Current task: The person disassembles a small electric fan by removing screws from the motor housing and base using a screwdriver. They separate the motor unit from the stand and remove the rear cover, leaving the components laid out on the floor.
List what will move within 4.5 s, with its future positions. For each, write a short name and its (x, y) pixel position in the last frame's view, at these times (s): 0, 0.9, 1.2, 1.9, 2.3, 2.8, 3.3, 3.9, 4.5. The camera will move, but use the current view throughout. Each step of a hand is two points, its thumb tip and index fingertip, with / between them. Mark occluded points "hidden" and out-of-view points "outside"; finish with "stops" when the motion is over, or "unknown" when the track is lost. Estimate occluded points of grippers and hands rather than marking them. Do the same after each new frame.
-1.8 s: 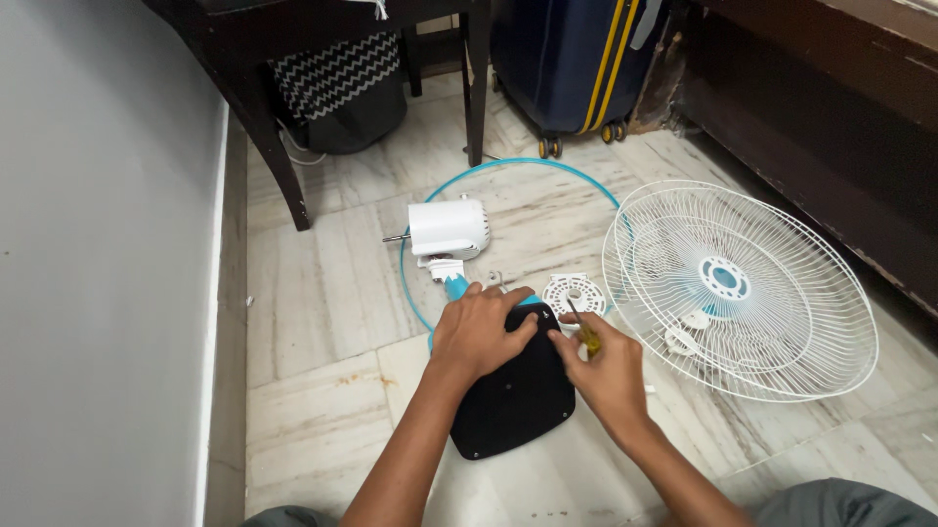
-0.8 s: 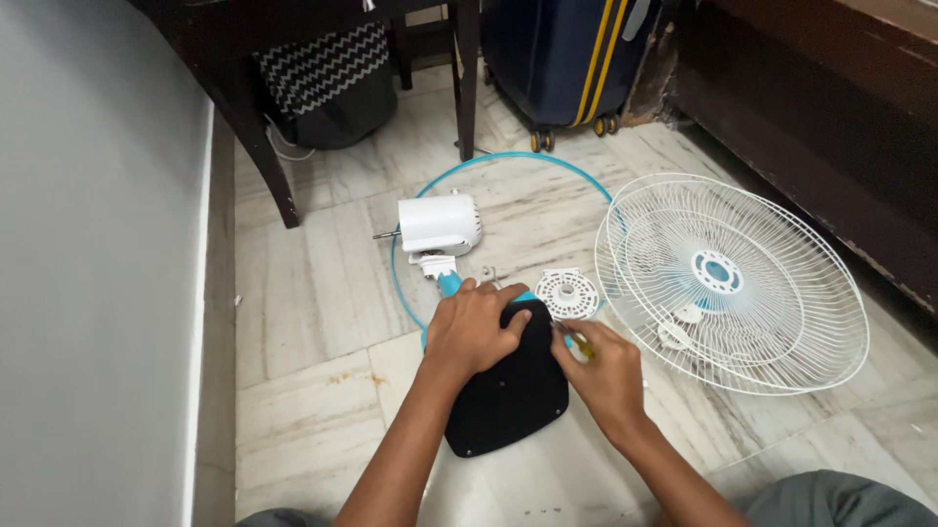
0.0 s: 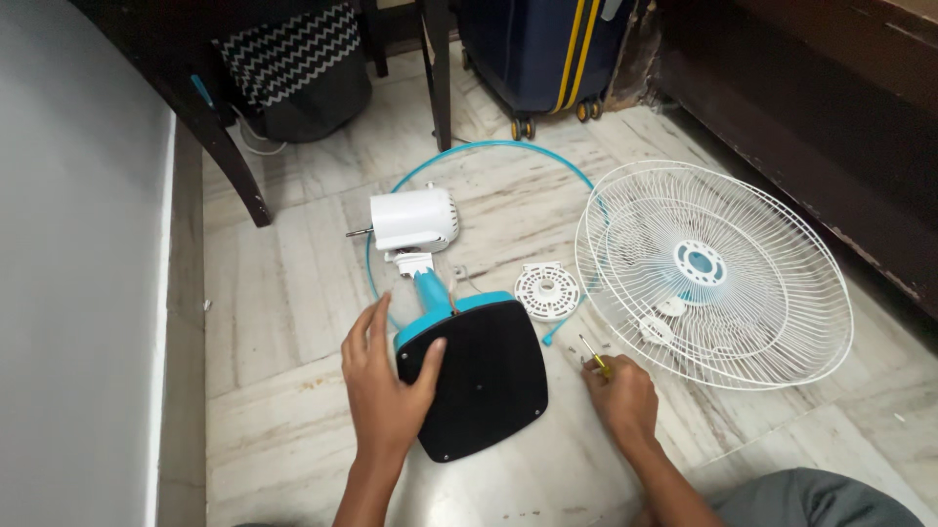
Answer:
yellow-handled screwdriver: (596, 359) (599, 360) (644, 372) (631, 357) (622, 360) (606, 364) (594, 364) (611, 370) (630, 373)
small white plastic piece: hidden hidden (620, 374) (616, 358) (616, 363) (622, 349) stops
left hand: (442, 343)/(388, 298) (440, 341)/(419, 316) stops
right hand: (586, 372)/(591, 366) (587, 372)/(591, 373) (636, 379)/(642, 387) (622, 376)/(624, 365) (618, 380)/(614, 365) (600, 384)/(598, 371) (594, 381)/(589, 360) (607, 380)/(611, 382) (609, 380)/(633, 372)

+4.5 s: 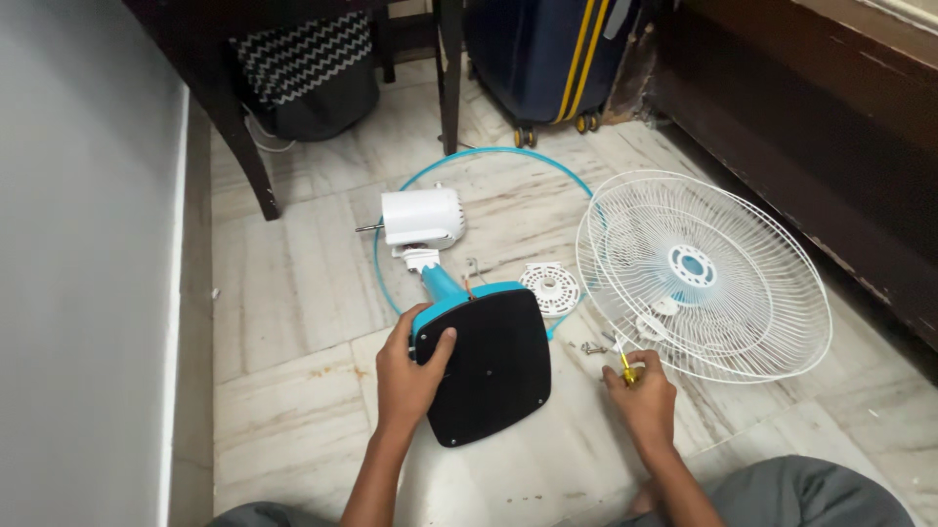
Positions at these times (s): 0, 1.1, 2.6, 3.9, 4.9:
yellow-handled screwdriver: (626, 366) (471, 369) (451, 345) (466, 350) (456, 344)
left hand: (453, 329)/(433, 305) (466, 343)/(439, 297) stops
right hand: (607, 372)/(629, 365) (467, 376)/(463, 355) (445, 350)/(458, 354) (460, 351)/(460, 340) (462, 362)/(454, 342)

